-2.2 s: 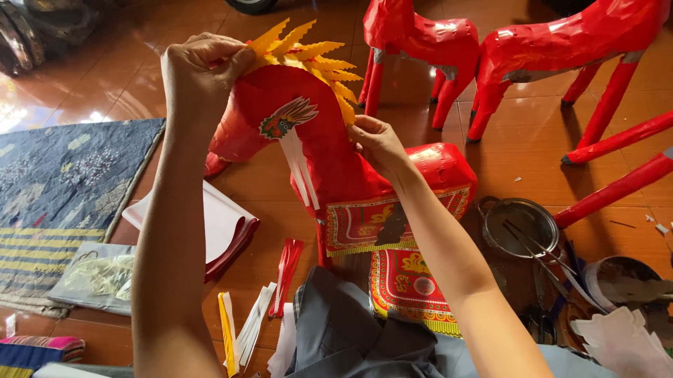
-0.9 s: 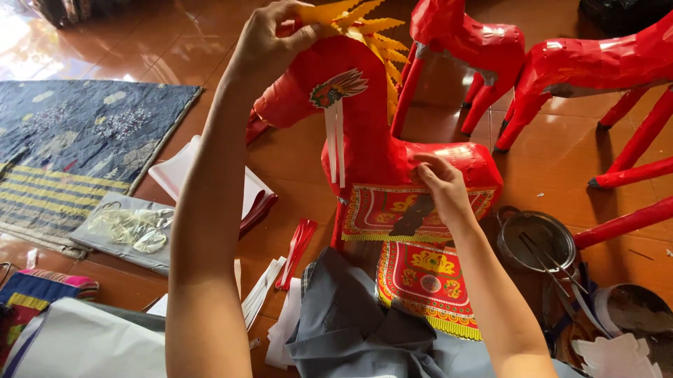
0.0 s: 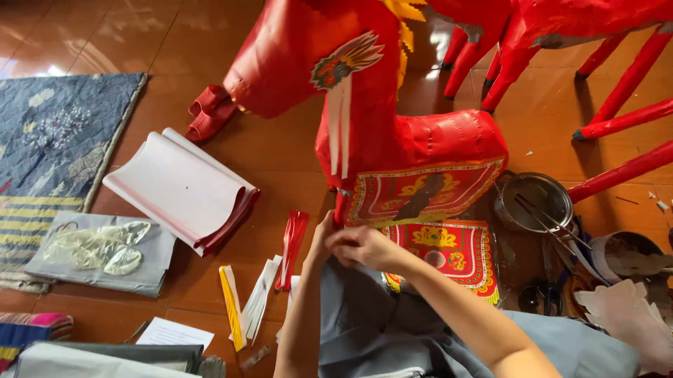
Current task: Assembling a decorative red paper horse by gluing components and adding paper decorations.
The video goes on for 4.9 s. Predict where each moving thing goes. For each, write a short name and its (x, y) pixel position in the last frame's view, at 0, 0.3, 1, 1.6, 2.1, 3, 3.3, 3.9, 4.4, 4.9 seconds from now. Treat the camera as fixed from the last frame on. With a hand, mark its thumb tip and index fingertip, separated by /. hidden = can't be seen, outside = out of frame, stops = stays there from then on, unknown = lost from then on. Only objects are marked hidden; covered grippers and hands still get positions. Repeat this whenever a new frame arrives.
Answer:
red paper horse with yellow mane: (384, 131) (431, 85) (435, 89) (444, 164) (446, 159) (436, 178) (426, 175) (446, 156) (450, 148) (451, 145)
yellow paper mane: (405, 21) hidden hidden (462, 108) (456, 118) (448, 130) (430, 100) (476, 28) (485, 12) (475, 30)
thin glue brush: (545, 226) (545, 226) (545, 226) (545, 226) (545, 226) (531, 216) (518, 217) (597, 189) (593, 121) (602, 111)
left hand: (349, 232)/(341, 217) (366, 219)/(362, 203) (349, 236)/(347, 234) (370, 234)/(358, 223) (368, 232)/(360, 224) (342, 236)/(340, 230) (356, 239)/(352, 232) (376, 239)/(370, 234) (374, 238)/(368, 230) (376, 238)/(370, 228)
right hand: (333, 251)/(326, 251) (341, 154)/(368, 129) (388, 167)/(393, 147) (471, 205)/(484, 187) (489, 196)/(491, 179) (532, 232)/(528, 219) (519, 235)/(520, 229) (571, 229)/(585, 214) (573, 196)/(582, 173) (592, 174)/(585, 166)

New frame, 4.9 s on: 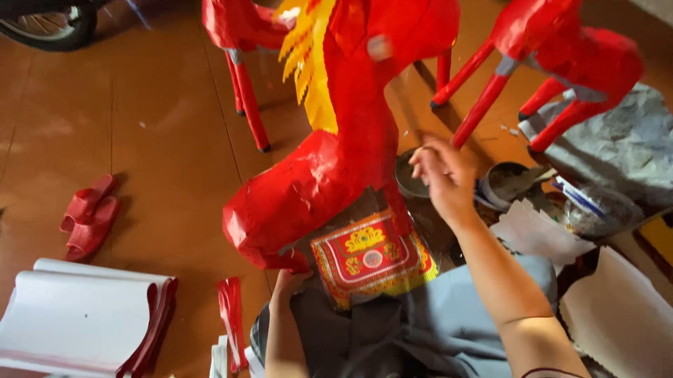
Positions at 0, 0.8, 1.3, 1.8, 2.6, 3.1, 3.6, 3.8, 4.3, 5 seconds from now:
red paper horse with yellow mane: (342, 158) (332, 167) (342, 157) (363, 144) (357, 147) (349, 149) (339, 154) (339, 153) (329, 167) (310, 195)
yellow paper mane: (311, 58) (308, 101) (324, 104) (342, 89) (339, 88) (331, 85) (320, 81) (319, 84) hidden hidden
thin glue brush: (402, 105) (422, 198) (438, 189) (310, 251) (346, 225) (379, 209) (399, 187) (382, 205) (438, 189) (414, 197)
left hand: (315, 271)/(306, 264) (321, 273)/(307, 268) (318, 276)/(307, 271) (316, 276)/(305, 267) (310, 276)/(299, 264) (310, 277)/(299, 266) (311, 276)/(297, 265) (310, 277)/(297, 265) (310, 279)/(297, 268) (384, 280)/(382, 277)
right hand: (426, 152)/(419, 148) (430, 215)/(429, 205) (445, 215)/(436, 214) (328, 269)/(330, 265) (359, 248)/(358, 243) (394, 229)/(392, 226) (404, 211)/(406, 204) (385, 226)/(388, 220) (450, 204)/(452, 202) (425, 220)/(423, 212)

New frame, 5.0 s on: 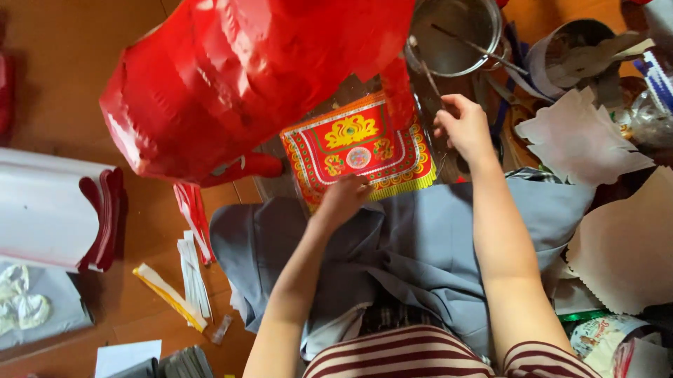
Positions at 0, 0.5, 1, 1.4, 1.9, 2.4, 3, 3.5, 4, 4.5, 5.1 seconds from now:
thin glue brush: (429, 76) (491, 109) (387, 168) (374, 132) (380, 128) (392, 158) (467, 55) (458, 68) stops
bunch of brown paper cutouts: (594, 60) (594, 60) (594, 60) (594, 60) (594, 60) (594, 60) (594, 60) (598, 52) (586, 49) (595, 40) (592, 57)
left hand: (371, 189)/(369, 184) (385, 218)/(370, 224) (380, 223)/(372, 210) (379, 222)/(372, 208) (378, 221)/(370, 208) (377, 220)/(369, 210) (388, 218)/(379, 204) (373, 210)/(368, 205) (376, 210)/(370, 205) (373, 206)/(367, 205) (375, 209)/(366, 212)
right hand: (438, 115)/(438, 102) (477, 134)/(484, 121) (407, 172)/(403, 171) (388, 140)/(386, 138) (398, 137)/(403, 140) (420, 163)/(418, 164) (483, 80)/(479, 84) (599, 61)/(595, 77) (580, 80)/(573, 87) (596, 74)/(596, 76) (609, 58)/(608, 63)

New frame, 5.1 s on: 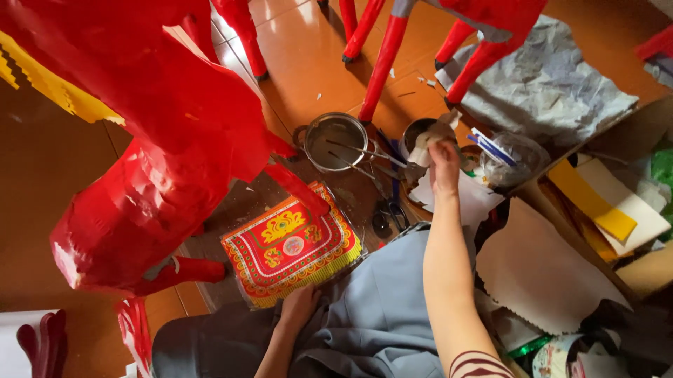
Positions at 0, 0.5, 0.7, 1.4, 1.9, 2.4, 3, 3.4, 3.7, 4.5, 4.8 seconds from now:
bunch of brown paper cutouts: (433, 142) (403, 149) (307, 223) (314, 288) (322, 273) (306, 266) (295, 268) (271, 300) (296, 302) (351, 253) (376, 227)
black-handled scissors: (387, 212) (387, 212) (387, 212) (387, 212) (387, 212) (387, 212) (376, 201) (377, 210) (399, 246) (400, 278) (421, 234)
left hand: (320, 292)/(313, 297) (332, 270)/(330, 253) (315, 254)/(291, 228) (290, 288)/(294, 266) (277, 292)/(270, 264) (300, 277)/(287, 265) (276, 263)/(271, 261) (274, 292)/(268, 287) (297, 291)/(289, 280) (363, 254)/(353, 230) (383, 218)/(378, 193)
right hand: (432, 142)/(434, 144) (394, 190)/(400, 193) (310, 277)/(311, 265) (314, 276)/(303, 259) (314, 276)/(311, 272) (309, 268)/(307, 259) (373, 223)/(378, 189) (376, 208)/(378, 202) (396, 254)/(385, 253) (396, 327)/(394, 271) (421, 279)/(423, 238)

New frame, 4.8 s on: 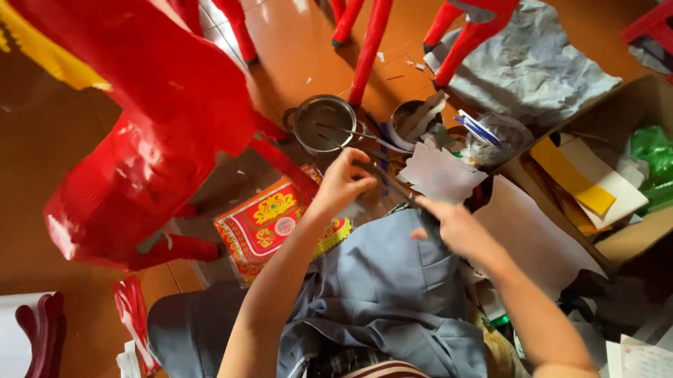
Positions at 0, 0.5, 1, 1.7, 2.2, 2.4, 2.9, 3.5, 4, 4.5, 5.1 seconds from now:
bunch of brown paper cutouts: (368, 194) (291, 211) (322, 209) (318, 219) (336, 215) (382, 192) (421, 113) (444, 121) stops
black-handled scissors: (410, 197) (386, 178) (396, 176) stops
single brown paper cutout: hidden hidden hidden hidden (312, 196) (319, 204) (296, 227) (276, 224) (286, 214) (286, 212) (298, 219)
left hand: (374, 183)/(369, 160) (279, 192)/(278, 190) (291, 217)/(287, 210) (307, 221)/(306, 219) (323, 209)/(320, 205) (335, 202)/(328, 186) (299, 226)/(300, 221) (283, 227)/(285, 224) (282, 213)/(282, 199) (292, 214)/(280, 196) (292, 209)/(284, 191)
right hand: (410, 239)/(412, 202) (384, 175)/(384, 171) (319, 222)/(319, 226) (325, 230)/(323, 230) (346, 210)/(339, 207) (382, 168)/(385, 173) (398, 126)/(402, 137) (286, 241)/(285, 234) (293, 230)/(292, 225) (292, 231)/(293, 226) (300, 251)/(300, 246)

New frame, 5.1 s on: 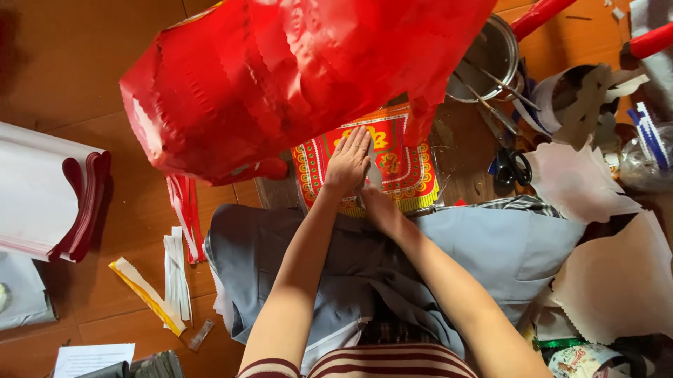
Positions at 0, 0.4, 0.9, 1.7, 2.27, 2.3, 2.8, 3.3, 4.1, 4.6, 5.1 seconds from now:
single brown paper cutout: (372, 168) (361, 167) (358, 195) (361, 190) (373, 187) (375, 185) (380, 183) (367, 192) (336, 214) (334, 199) (326, 192)
red and gold paper saddle cloth: (366, 163) (366, 163) (360, 203) (360, 201) (374, 202) (378, 200) (380, 199) (366, 244) (329, 233) (325, 220) (315, 211)
left hand: (373, 156)/(371, 132) (353, 198)/(355, 170) (314, 197)/(303, 191) (315, 193)/(309, 184) (310, 190)/(307, 186) (310, 189)/(307, 185) (335, 160)/(325, 159) (387, 213)/(387, 208) (200, 209)/(204, 219) (203, 206)/(204, 209) (201, 196)/(200, 195)
right hand: (358, 200)/(360, 195) (366, 180)/(366, 159) (345, 223)/(350, 222) (348, 222)/(348, 217) (368, 203)/(376, 201) (370, 201)/(379, 201) (369, 220)/(367, 220) (405, 204)/(398, 180) (457, 130)/(469, 132) (462, 116)/(486, 121) (450, 109)/(474, 114)

